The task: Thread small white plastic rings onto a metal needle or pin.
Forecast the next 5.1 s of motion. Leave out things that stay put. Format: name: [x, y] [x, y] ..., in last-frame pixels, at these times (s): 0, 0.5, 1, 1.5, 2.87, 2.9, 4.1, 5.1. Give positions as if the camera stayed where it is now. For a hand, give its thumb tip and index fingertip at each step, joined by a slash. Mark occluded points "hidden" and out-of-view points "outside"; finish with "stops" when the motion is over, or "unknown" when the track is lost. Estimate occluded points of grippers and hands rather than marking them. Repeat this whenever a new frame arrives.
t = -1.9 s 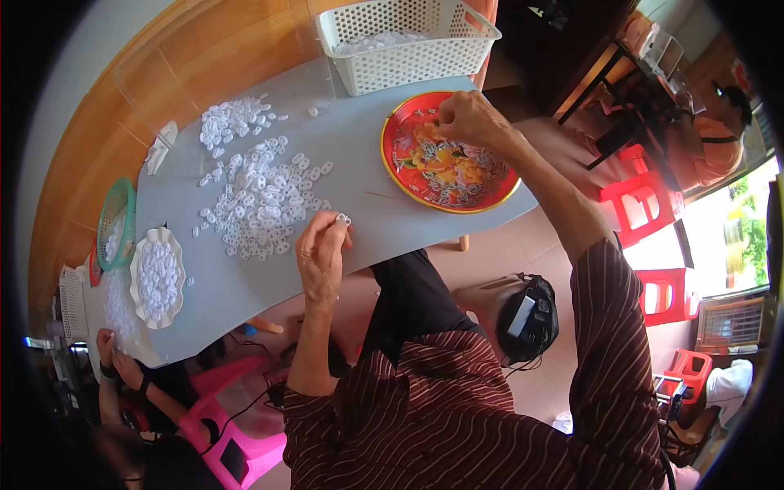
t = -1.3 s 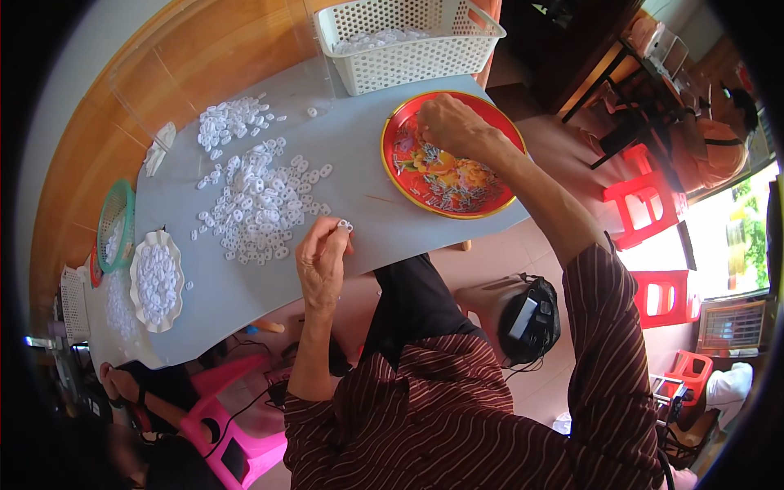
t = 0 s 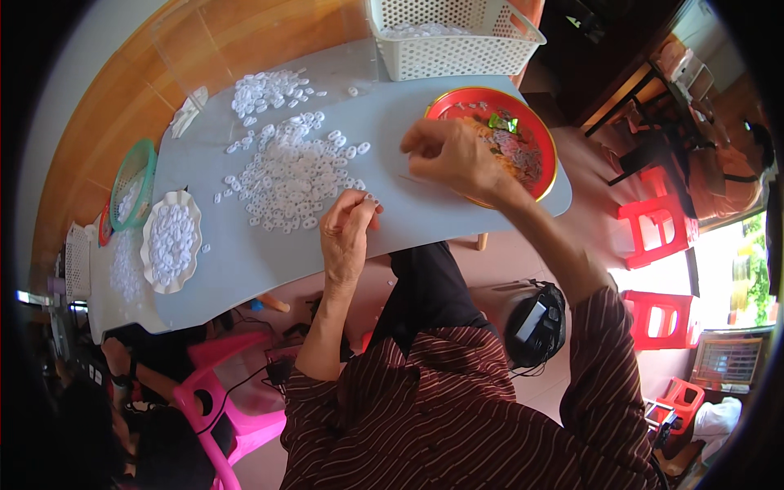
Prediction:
white plastic two-hole piece: [371, 200] [368, 202] [370, 201] [373, 205] [376, 207] [377, 206] [386, 188] [385, 187]
left hand: [367, 201]/[373, 205] [365, 206]/[370, 209] [367, 204]/[369, 208] [369, 205]/[370, 214] [375, 209]/[375, 212] [375, 210]/[375, 213] [371, 154]/[367, 149] [375, 180]/[373, 193]
right hand: [415, 163]/[417, 155] [384, 195]/[377, 184] [384, 191]/[382, 177] [383, 197]/[378, 184] [382, 193]/[386, 199] [381, 194]/[385, 200] [388, 195]/[388, 189] [389, 193]/[382, 189]

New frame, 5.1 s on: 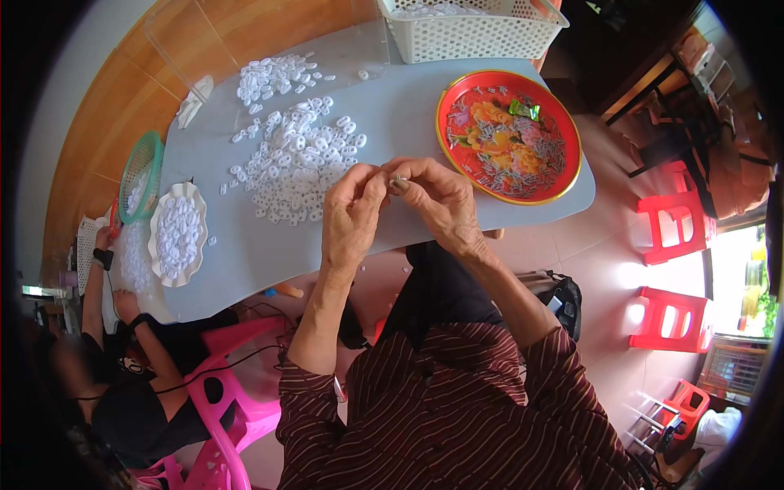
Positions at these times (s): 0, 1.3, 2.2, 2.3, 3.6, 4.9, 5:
white plastic two-hole piece: [396, 179] [392, 189] [383, 198] [384, 198] [392, 198] hidden hidden
white plastic oval shell: hidden [387, 179] [383, 190] [383, 189] [391, 195] hidden hidden
left hand: [385, 171]/[383, 184] [375, 178]/[375, 189] [369, 185]/[366, 199] [367, 186]/[364, 199] [377, 194]/[375, 202] [376, 187]/[383, 209] [376, 189]/[378, 209]
right hand: [399, 186]/[393, 180] [392, 193]/[388, 171] [383, 210]/[383, 182] [383, 210]/[381, 181] [388, 209]/[389, 189] [365, 132]/[360, 128] [370, 138]/[362, 133]

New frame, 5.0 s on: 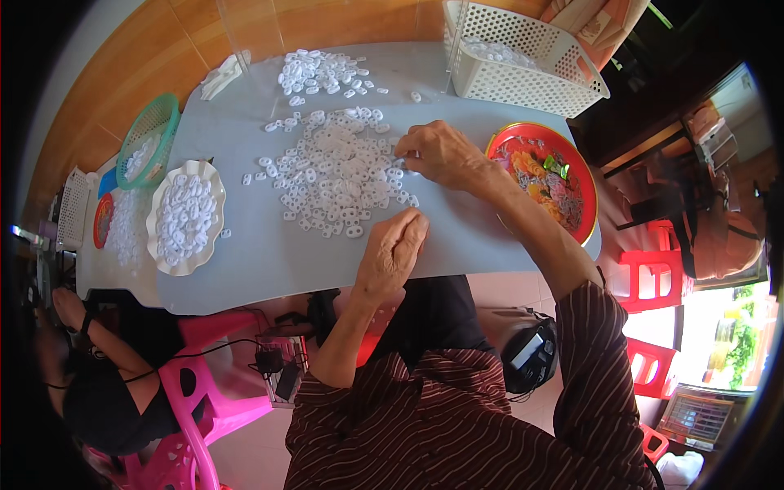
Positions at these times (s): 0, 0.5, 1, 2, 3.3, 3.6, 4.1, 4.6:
white plastic two-hole piece: hidden hidden [412, 172] [444, 220] [428, 217] [420, 230] [427, 230] [428, 229]
left hand: [420, 218]/[415, 237] [420, 217]/[419, 237] [412, 203]/[412, 207] [440, 219]/[439, 220] [428, 220]/[429, 225] [414, 227]/[414, 228] [420, 229]/[422, 230] [422, 228]/[422, 229]
right hand: [411, 161]/[403, 154] [406, 165]/[402, 160] [416, 169]/[410, 161] [474, 190]/[472, 187] [454, 209]/[450, 208] [438, 219]/[434, 211] [437, 220]/[437, 203] [438, 222]/[439, 206]

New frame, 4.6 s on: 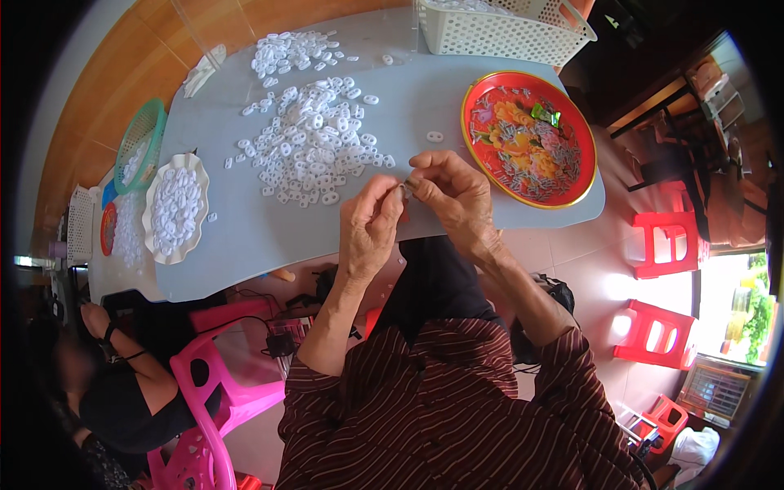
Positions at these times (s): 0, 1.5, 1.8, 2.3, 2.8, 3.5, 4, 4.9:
white plastic two-hole piece: [404, 189] [401, 189] [400, 187] [413, 185] [418, 170] [423, 180] [422, 180] [412, 194]
white plastic oval shell: [434, 136] [434, 136] [434, 136] hidden hidden [411, 161] [421, 171] [413, 189]
left hand: [397, 188]/[398, 189] [402, 192]/[399, 196] [391, 184]/[394, 184] [428, 144]/[424, 136] [412, 179]/[410, 162] [398, 160]/[406, 172] [409, 170]/[410, 178] [397, 184]/[394, 195]
right hand: [415, 180]/[415, 164] [409, 185]/[412, 191] [408, 187]/[414, 188] [416, 191]/[415, 189] [435, 173]/[427, 171] [425, 182]/[422, 171] [424, 181]/[427, 163] [409, 206]/[413, 182]

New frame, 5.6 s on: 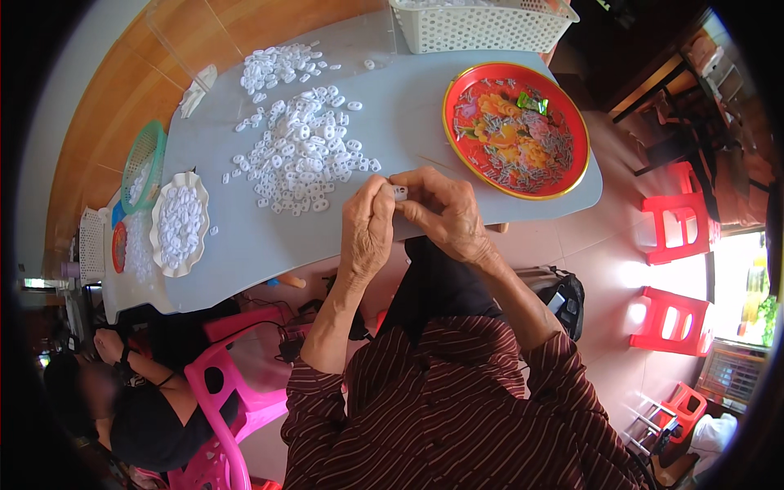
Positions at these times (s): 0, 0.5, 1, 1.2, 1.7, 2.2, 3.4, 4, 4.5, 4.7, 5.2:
white plastic two-hole piece: hidden hidden hidden hidden hidden [381, 175] hidden hidden [380, 139] [385, 141] [403, 150]
left hand: [384, 185]/[387, 195] [385, 193]/[391, 207] [392, 193]/[393, 206] [393, 195]/[394, 205] [391, 193]/[395, 203] [379, 178]/[382, 175] [398, 179]/[401, 180] [400, 180]/[404, 184] [384, 151]/[381, 142] [390, 149]/[384, 138] [396, 155]/[396, 146]
right hand: [399, 206]/[401, 185] outside [368, 143]/[358, 142] [376, 144]/[370, 144] [370, 154]/[370, 149] [393, 169]/[391, 169] [415, 124]/[415, 123] [399, 127]/[401, 127] [403, 128]/[398, 142] [407, 136]/[399, 156] [420, 140]/[417, 142]

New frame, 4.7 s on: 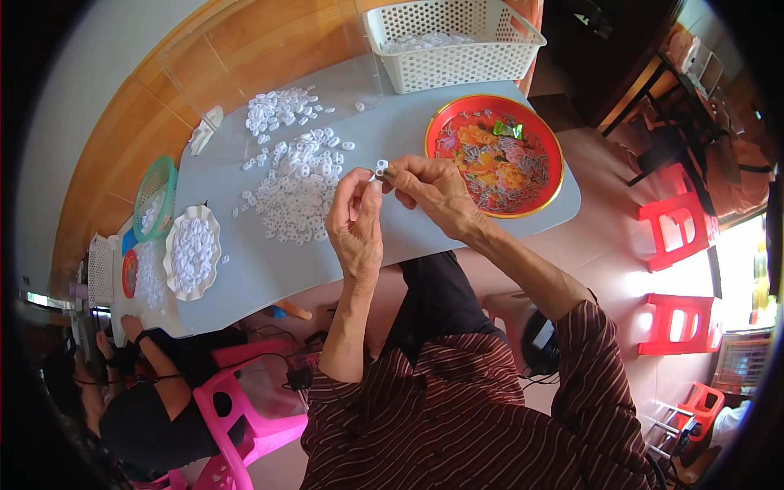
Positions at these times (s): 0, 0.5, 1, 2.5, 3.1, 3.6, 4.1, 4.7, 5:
white plastic two-hole piece: [372, 176] [389, 183] [387, 186] [397, 200] [378, 209] [378, 217] [384, 218] stops
left hand: [377, 183]/[372, 173] [383, 187]/[383, 180] [385, 190]/[384, 185] [388, 199]/[397, 198] [370, 209]/[379, 207] [370, 215]/[377, 216] [377, 217]/[381, 219] [381, 224]/[383, 226] [384, 227]/[385, 230]
right hand: [390, 170]/[386, 189] [403, 174]/[401, 175] [396, 178]/[391, 185] [471, 115]/[472, 111] [411, 165]/[405, 166] [387, 208]/[383, 193] [390, 212]/[388, 193] [392, 217]/[386, 197] [391, 217]/[393, 220]

